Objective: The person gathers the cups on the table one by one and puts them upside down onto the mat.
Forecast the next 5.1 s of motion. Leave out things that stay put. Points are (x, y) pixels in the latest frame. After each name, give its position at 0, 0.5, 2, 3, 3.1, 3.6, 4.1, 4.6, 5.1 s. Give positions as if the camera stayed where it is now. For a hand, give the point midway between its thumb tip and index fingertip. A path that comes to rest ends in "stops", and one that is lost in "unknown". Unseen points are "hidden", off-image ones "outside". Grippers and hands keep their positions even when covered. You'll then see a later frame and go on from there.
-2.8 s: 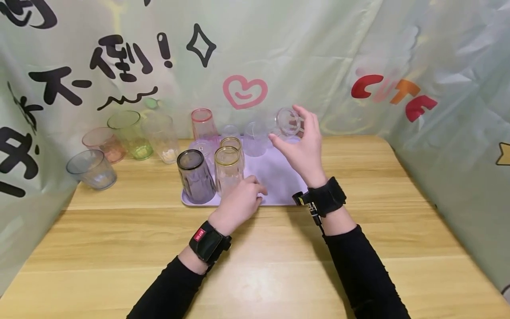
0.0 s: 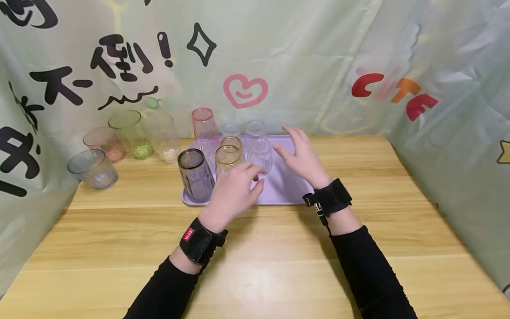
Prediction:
short blue glass: (93, 169) (93, 169) (93, 168) (117, 153) (121, 150) (140, 136) (167, 124) (209, 133) (237, 147)
left hand: (267, 178) (209, 136) (93, 166) (104, 146) (108, 142) (118, 131) (157, 118) (199, 126) (229, 142)
right hand: (284, 136) (312, 143) (318, 165) (315, 163) (314, 159) (309, 131) (288, 126) (256, 146) (247, 155)

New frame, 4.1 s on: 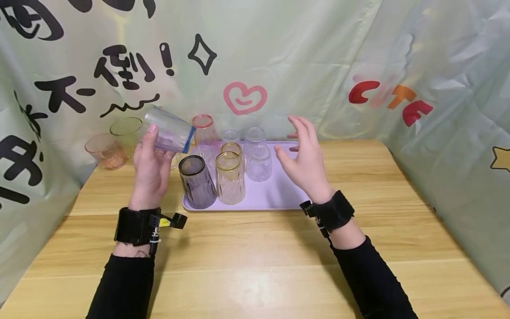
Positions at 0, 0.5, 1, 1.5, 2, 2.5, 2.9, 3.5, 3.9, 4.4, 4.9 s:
short blue glass: (169, 131) (210, 140) (238, 153) (247, 147) (276, 135) (274, 160) (265, 181) (261, 186) stops
left hand: (159, 125) (200, 133) (230, 148) (238, 151) (266, 190) (256, 214) (242, 211) (239, 208) (239, 208) (253, 199) (201, 139)
right hand: (287, 132) (256, 152) (247, 161) (260, 152) (286, 134) (277, 153) (267, 172) (261, 180) (259, 180) (266, 154) (291, 143)

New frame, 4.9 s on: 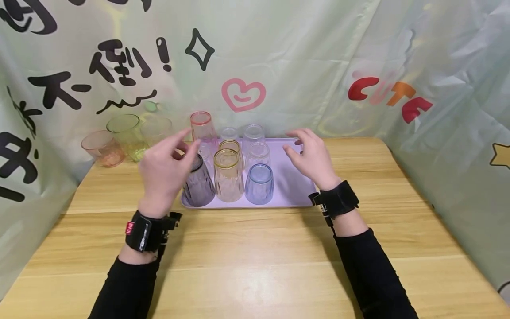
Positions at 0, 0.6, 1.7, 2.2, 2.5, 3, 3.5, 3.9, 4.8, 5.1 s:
tall clear glass: (158, 134) (158, 134) (160, 141) (161, 131) (165, 121) (179, 115) (198, 119) (217, 130) (242, 130) (281, 116)
left hand: (198, 135) (148, 132) (156, 134) (153, 123) (149, 118) (165, 115) (183, 118) (199, 127) (224, 139) (253, 177)
right hand: (290, 140) (307, 158) (316, 167) (312, 161) (306, 149) (294, 134) (269, 139) (253, 150) (280, 134) (314, 112)

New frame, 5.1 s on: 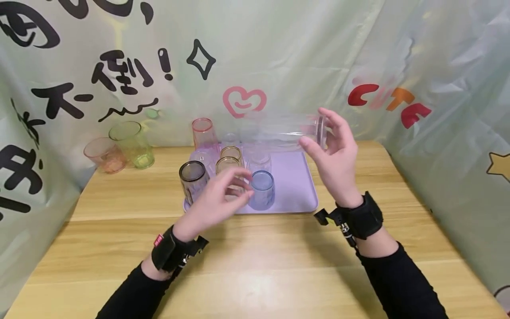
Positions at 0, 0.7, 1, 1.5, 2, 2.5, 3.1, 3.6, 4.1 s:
left hand: (255, 186) (244, 214) (245, 215) (245, 215) (245, 214) (245, 214) (219, 170) (150, 133) (122, 134)
right hand: (316, 124) (297, 118) (287, 120) (279, 126) (282, 125) (291, 119) (310, 159) (315, 184) (320, 187)

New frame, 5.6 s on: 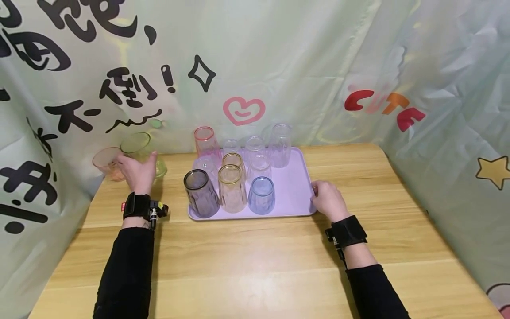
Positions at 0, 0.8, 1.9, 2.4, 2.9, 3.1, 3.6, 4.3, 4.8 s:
tall green glass: (143, 153) (151, 141) (182, 141) (222, 153) (238, 154) (249, 150) (281, 138) (298, 151) (288, 164)
left hand: (137, 151) (140, 143) (173, 146) (212, 152) (225, 156) (235, 161) (268, 199) (254, 216) (253, 215)
right hand: (317, 192) (317, 195) (262, 163) (252, 165) (263, 163) (276, 153) (301, 130) (304, 137) (291, 150)

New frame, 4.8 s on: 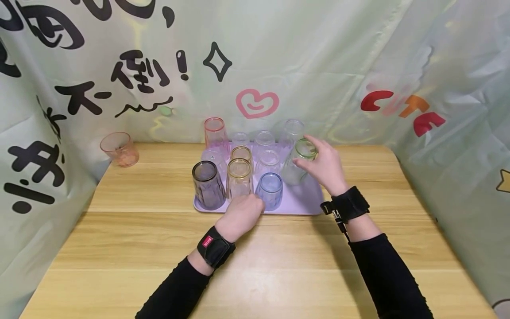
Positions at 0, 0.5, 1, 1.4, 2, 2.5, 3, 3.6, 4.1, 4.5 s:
short orange-pink glass: (120, 150) (120, 150) (120, 150) (120, 150) (120, 150) (120, 150) (120, 150) (120, 147) (131, 148) (145, 143)
left hand: (261, 212) (261, 213) (263, 213) (271, 203) (178, 137) (115, 140) (119, 148) (120, 147) (130, 146) (140, 142)
right hand: (304, 148) (301, 149) (315, 141) (329, 150) (324, 179) (325, 184) stops

